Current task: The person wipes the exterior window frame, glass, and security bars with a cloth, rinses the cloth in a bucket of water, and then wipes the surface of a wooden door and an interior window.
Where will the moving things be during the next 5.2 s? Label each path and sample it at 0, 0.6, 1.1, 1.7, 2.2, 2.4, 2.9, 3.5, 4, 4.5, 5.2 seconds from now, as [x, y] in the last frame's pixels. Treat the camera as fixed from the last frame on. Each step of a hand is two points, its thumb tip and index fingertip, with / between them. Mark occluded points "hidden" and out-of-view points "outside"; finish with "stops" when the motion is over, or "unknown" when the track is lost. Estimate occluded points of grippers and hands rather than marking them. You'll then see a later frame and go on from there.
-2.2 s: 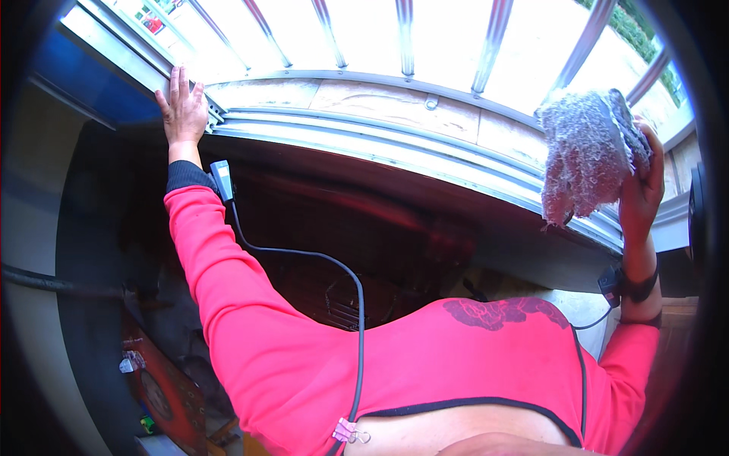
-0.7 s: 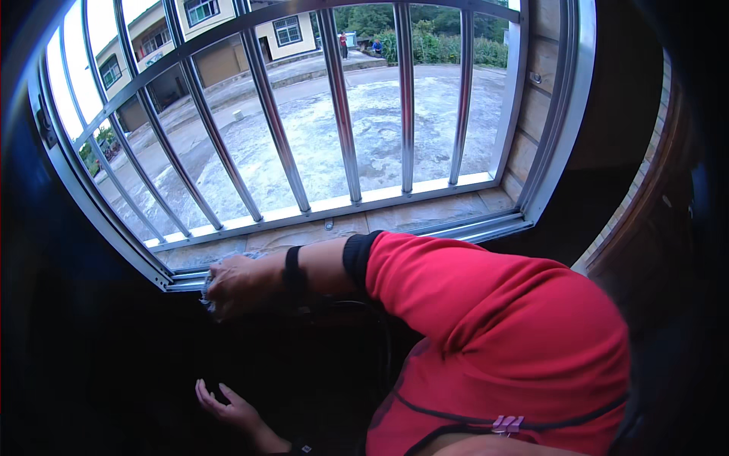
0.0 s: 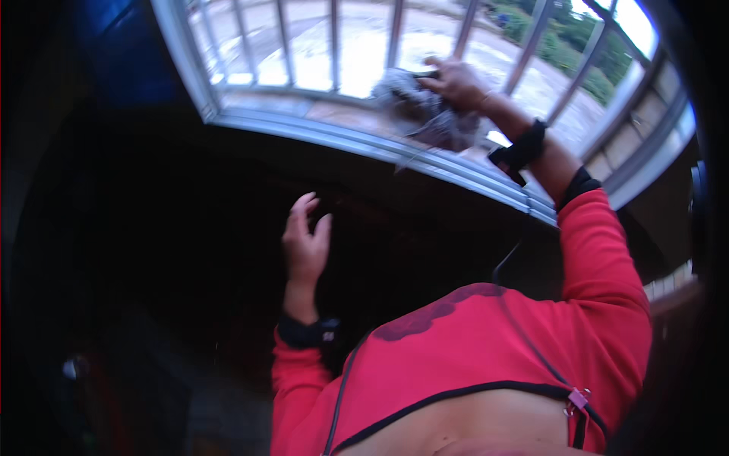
grey cleaning cloth: [421, 109] [321, 86] [270, 113] [361, 118] [437, 158] [346, 74] [270, 90] outside [576, 7] [590, 15] [581, 40]
left hand: [319, 222]/[304, 200] [276, 297]/[266, 290] [277, 326]/[268, 321] [287, 300]/[276, 293] [300, 283]/[290, 276] [293, 287]/[284, 280] [276, 332]/[267, 329] [273, 284]/[267, 280] [261, 311]/[254, 309] [275, 300]/[271, 299] [294, 291]/[289, 287]
right hand: [420, 79]/[422, 67] [280, 39]/[278, 36] [214, 128]/[217, 115] [327, 161]/[332, 148] [423, 162]/[414, 146] [336, 76]/[329, 61] [277, 92]/[272, 95] outside [572, 0]/outside [587, 5]/[604, 7] [575, 21]/[593, 18]

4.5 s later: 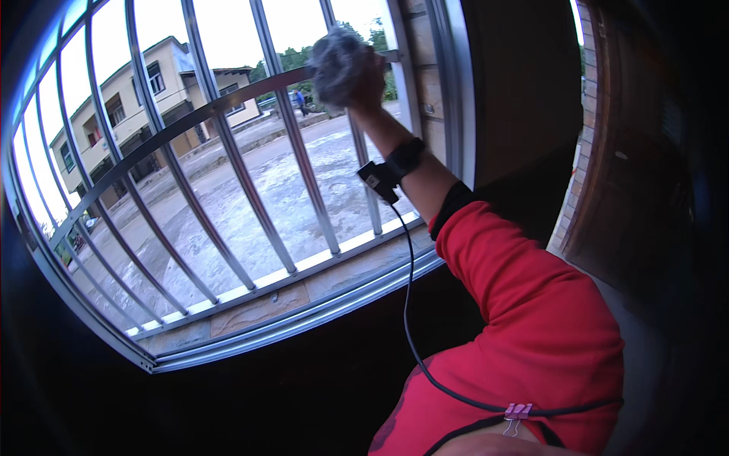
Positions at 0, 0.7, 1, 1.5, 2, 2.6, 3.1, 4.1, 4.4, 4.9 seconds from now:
grey cleaning cloth: [341, 68] [355, 93] [362, 104] [402, 216] [372, 176] [324, 289] [195, 347] [246, 302] [163, 361] [222, 352]
left hand: outside [310, 452]/[304, 452] [297, 431]/[288, 429] [300, 433]/[293, 430] [312, 420]/[305, 417] [315, 428]/[311, 426] outside outside outside outside
right hand: [332, 62]/[346, 44] [341, 82]/[351, 61] [352, 94]/[358, 76] [380, 204]/[375, 187] [381, 161]/[379, 145] [315, 293]/[305, 280] [189, 336]/[194, 333] [242, 290]/[220, 285] [167, 373]/[156, 357] [238, 359]/[216, 345]

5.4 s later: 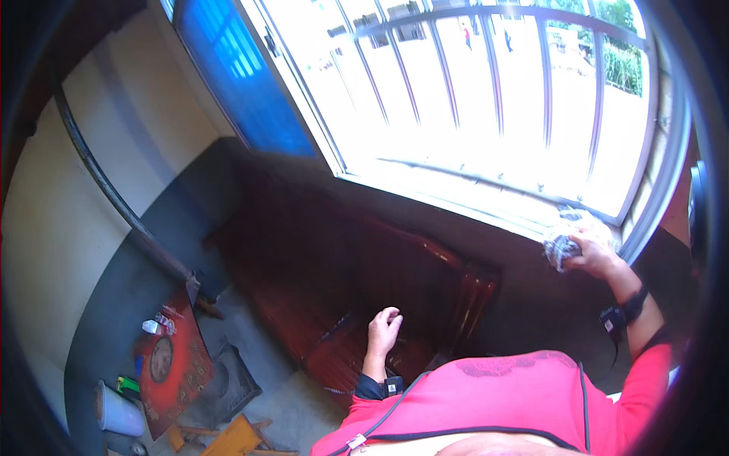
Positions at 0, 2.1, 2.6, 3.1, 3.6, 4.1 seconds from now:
grey cleaning cloth: [569, 242] [323, 152] [444, 199] [591, 259] [462, 210] [541, 246]
left hand: [399, 316]/[396, 310] [328, 144]/[317, 130] [460, 210]/[452, 195] [602, 277]/[602, 249] [472, 206]/[456, 198] [548, 239]/[541, 227]
right hand: [565, 268]/[570, 243] [667, 228]/[676, 210] [654, 218]/[665, 201] [657, 212]/[671, 191] [656, 205]/[668, 182] [666, 207]/[676, 188]

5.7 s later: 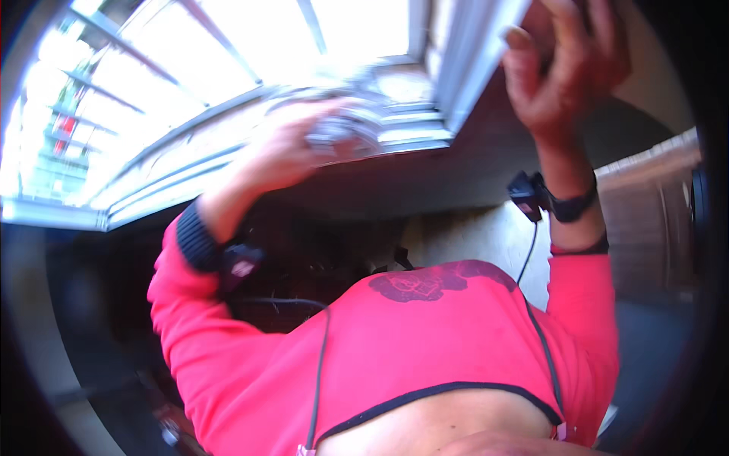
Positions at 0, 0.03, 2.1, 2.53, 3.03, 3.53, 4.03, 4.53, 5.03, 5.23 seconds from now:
grey cleaning cloth: [338, 119] [373, 116] [263, 355] [303, 384] [269, 396] [208, 378] [157, 258] hidden [103, 153] [62, 164]
left hand: [348, 144]/[358, 112] [371, 158]/[391, 122] [246, 379]/[247, 356] outside unknown
right hand: [521, 19]/outside [522, 16]/outside [260, 338]/[245, 323] [296, 390]/[286, 388] [264, 399]/[260, 399] [203, 378]/[196, 371] [146, 250]/[145, 241] unknown

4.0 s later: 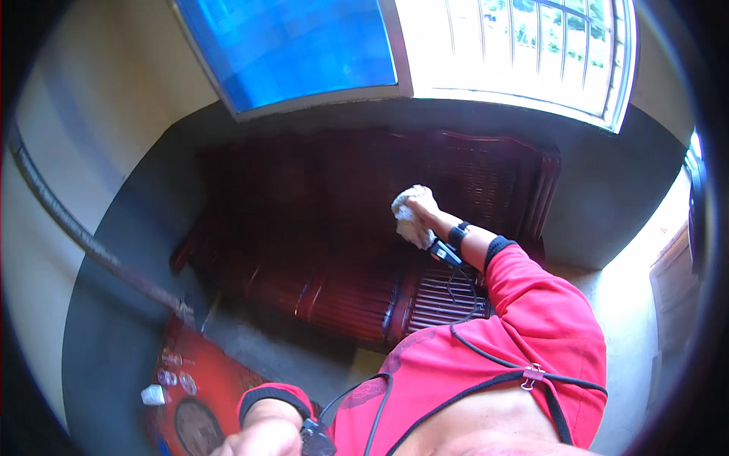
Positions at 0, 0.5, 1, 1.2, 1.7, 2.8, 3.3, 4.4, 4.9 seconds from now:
grey cleaning cloth: [413, 214] outside [411, 94] [400, 55] [358, 39] [346, 96] [350, 14] [321, 104] [415, 104]
left hand: outside [194, 299]/[195, 292] [197, 257]/[205, 248] [199, 268]/[202, 264] [199, 286]/[205, 287] [196, 289]/[200, 291] [187, 304]/[190, 308] [299, 116]/[296, 101] [305, 117]/[302, 99]
right hand: [409, 199]/[410, 191] outside [413, 100]/[421, 92] [402, 58]/[401, 43] [363, 44]/[363, 33] [344, 99]/[333, 92] outside [320, 104]/[313, 98] [415, 98]/[416, 89]

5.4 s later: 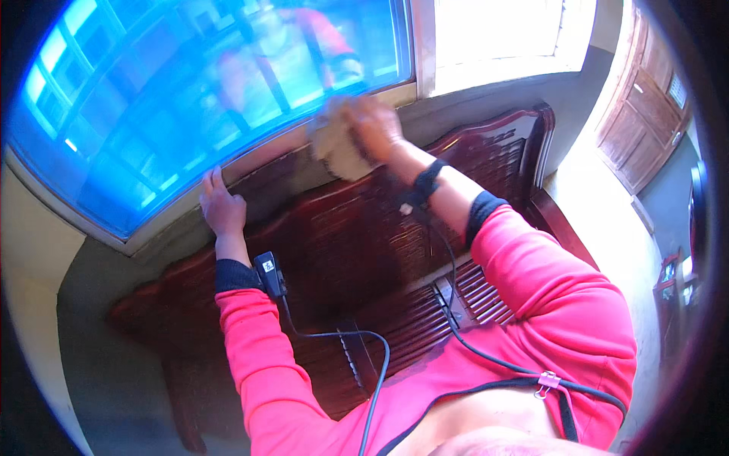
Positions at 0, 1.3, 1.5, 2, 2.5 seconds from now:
grey cleaning cloth: [342, 139] [414, 103] [364, 111] [164, 215] [158, 243]
left hand: [228, 196]/[217, 168] [236, 188]/[220, 157] [246, 184]/[230, 154] [228, 362]/[220, 353] [266, 409]/[259, 405]
right hand: [352, 117]/[345, 108] [400, 68]/[413, 59] [357, 101]/[359, 83] [159, 217]/[153, 210] [152, 231]/[142, 227]

